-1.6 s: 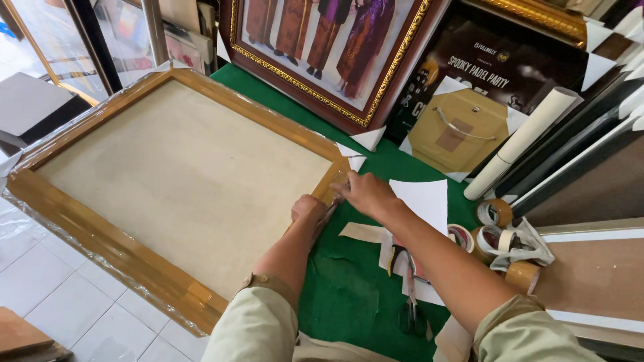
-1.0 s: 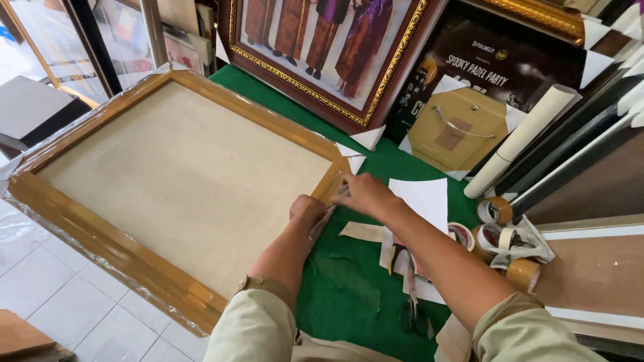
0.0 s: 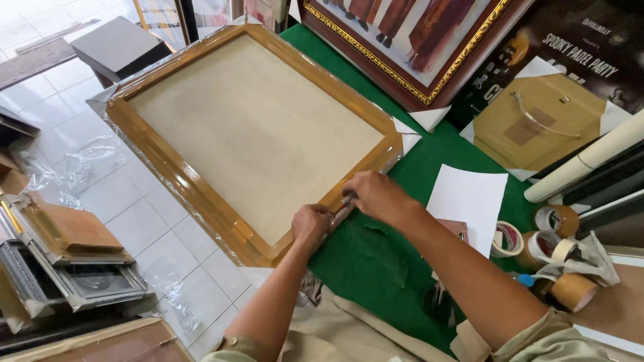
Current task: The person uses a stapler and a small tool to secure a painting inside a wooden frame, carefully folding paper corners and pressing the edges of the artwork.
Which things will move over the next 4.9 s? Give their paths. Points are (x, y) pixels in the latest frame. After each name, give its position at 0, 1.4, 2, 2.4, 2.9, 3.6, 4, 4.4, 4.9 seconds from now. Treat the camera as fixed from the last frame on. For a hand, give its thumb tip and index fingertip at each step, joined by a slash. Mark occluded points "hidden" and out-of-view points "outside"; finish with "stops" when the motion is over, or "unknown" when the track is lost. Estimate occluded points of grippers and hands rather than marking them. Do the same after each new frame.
left hand: (333, 220)/(335, 216) (337, 238)/(349, 214) (334, 240)/(344, 216) (330, 239)/(342, 216) (332, 248)/(343, 220) (337, 252)/(341, 218) stops
right hand: (354, 209)/(346, 200) (328, 190)/(345, 192) (350, 205)/(343, 192) (348, 200)/(355, 193) (349, 202)/(347, 202) (344, 197)/(353, 186) (340, 198)/(347, 193) (342, 195)/(358, 195) (342, 194)/(348, 188)

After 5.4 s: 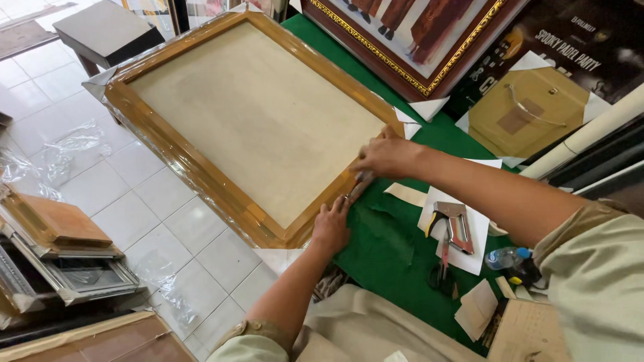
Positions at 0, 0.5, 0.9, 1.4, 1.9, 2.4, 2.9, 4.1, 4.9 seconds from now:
small screwdriver with red collar: (359, 180) (359, 184) (360, 185) (360, 186) (359, 188) (357, 185) (360, 186) (360, 185) (303, 156)
left hand: (350, 238)/(351, 203) (351, 239)/(353, 203) (351, 239)/(352, 204) (351, 239)/(352, 204) (352, 238)/(349, 201) (352, 239)/(351, 200) (351, 240)/(348, 203) (349, 243)/(348, 202) (288, 183)/(285, 181)
right hand: (367, 184)/(350, 171) (364, 179)/(360, 180) (370, 184)/(357, 177) (363, 184)/(355, 189) (355, 184)/(353, 187) (347, 181)/(352, 180) (349, 176)/(354, 186) (365, 182)/(362, 189) (303, 171)/(300, 169)

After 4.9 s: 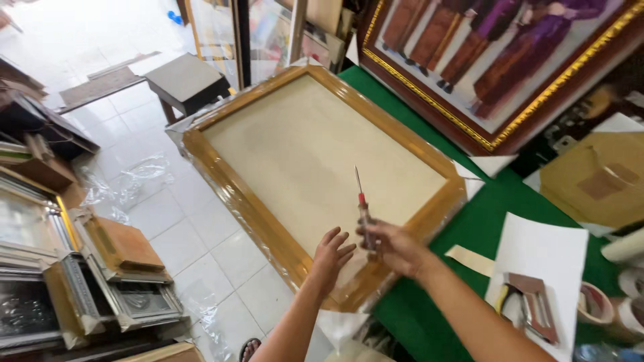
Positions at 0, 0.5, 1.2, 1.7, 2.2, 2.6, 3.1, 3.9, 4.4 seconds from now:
large gold-brown wooden picture frame: (322, 181) (322, 181) (322, 181) (322, 181) (322, 181) (322, 181) (322, 181) (317, 164) (320, 166)
small screwdriver with red collar: (364, 213) (263, 173) (286, 98) (291, 74) (285, 70) (282, 64) (281, 63) (274, 62) (283, 66)
left hand: (346, 237)/(340, 232) (245, 170)/(255, 171) (242, 104)/(240, 109) (277, 92)/(278, 92) (279, 96)/(283, 98) (276, 95)/(280, 97) (277, 95)/(280, 97) (278, 95)/(281, 98) (290, 100)/(292, 103)
right hand: (365, 229)/(361, 226) (254, 186)/(259, 185) (287, 105)/(294, 103) (289, 75)/(298, 74) (283, 71)/(291, 70) (281, 64)/(288, 64) (280, 59)/(289, 65) (267, 65)/(277, 67) (280, 58)/(294, 66)

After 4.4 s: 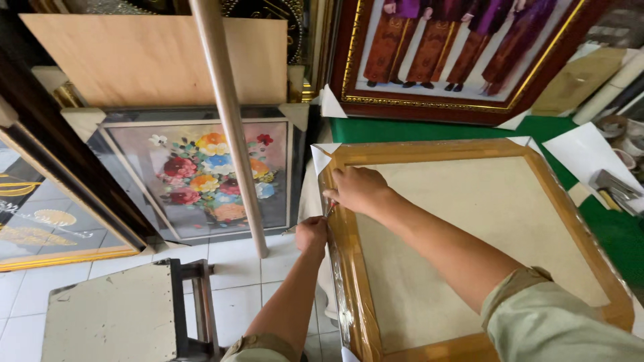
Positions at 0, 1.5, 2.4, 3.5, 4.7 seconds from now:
large gold-brown wooden picture frame: (463, 251) (486, 229) (485, 228) (490, 229) (490, 229)
small screwdriver with red collar: (331, 203) (365, 184) (379, 179) stops
left hand: (327, 220)/(326, 220) (356, 207)/(356, 203) (360, 207)/(357, 203) (362, 205)/(353, 199) (362, 205)/(364, 195)
right hand: (326, 199)/(338, 190) (356, 180)/(363, 182) (376, 187)/(374, 190) (366, 180)/(374, 180) (375, 180)/(374, 179)

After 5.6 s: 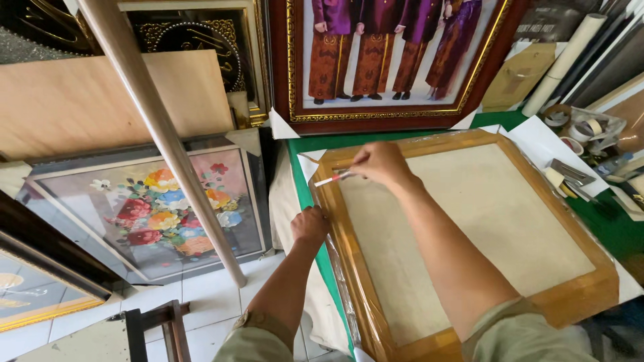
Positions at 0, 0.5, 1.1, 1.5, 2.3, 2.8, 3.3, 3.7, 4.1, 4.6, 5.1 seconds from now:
small screwdriver with red collar: (340, 176) (330, 191) (312, 212) (352, 203) (384, 240) (380, 269) (358, 279) (379, 270) (383, 271) (378, 274) (379, 279)
left hand: (323, 220)/(321, 221) (308, 222)/(312, 229) (296, 258)/(297, 259) (327, 244)/(326, 245) (377, 265)/(369, 267) (362, 288)/(357, 291) (356, 297)/(353, 299) (350, 285)/(346, 285) (346, 284)/(343, 281) stops
right hand: (346, 176)/(351, 173) (317, 213)/(322, 214) (321, 229)/(326, 224) (335, 232)/(343, 231) (378, 268)/(376, 263) (369, 297)/(364, 289) (348, 311)/(350, 297) (387, 291)/(383, 273) (396, 286)/(384, 272) (391, 289)/(380, 274) (393, 294)/(382, 278)

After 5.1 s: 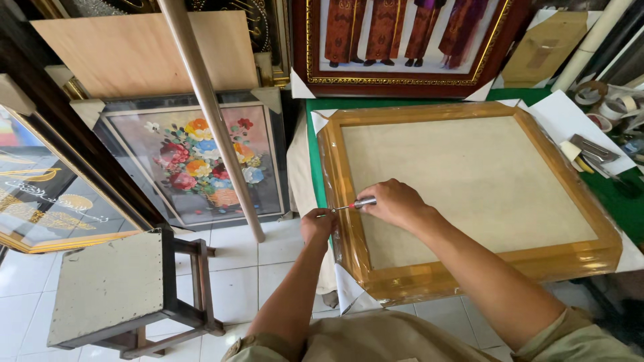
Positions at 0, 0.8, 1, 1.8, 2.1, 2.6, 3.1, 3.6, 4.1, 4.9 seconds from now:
small screwdriver with red collar: (357, 204) (357, 203) (355, 205) (354, 205) (346, 195) (338, 197) (339, 200) (339, 195) stops
left hand: (335, 218)/(334, 215) (333, 222)/(332, 218) (332, 222)/(333, 218) (337, 217)/(339, 214) (333, 213)/(339, 209) (331, 214)/(337, 211) (337, 226)/(325, 223) (345, 237)/(333, 217) (347, 239)/(340, 217) (347, 242)/(347, 220)
right hand: (367, 216)/(361, 205) (366, 215)/(360, 205) (364, 217)/(359, 207) (365, 213)/(356, 202) (356, 198)/(345, 196) (341, 196)/(338, 198) (343, 201)/(342, 206) (340, 198)/(338, 201) (337, 192)/(340, 197) (339, 193)/(330, 194)

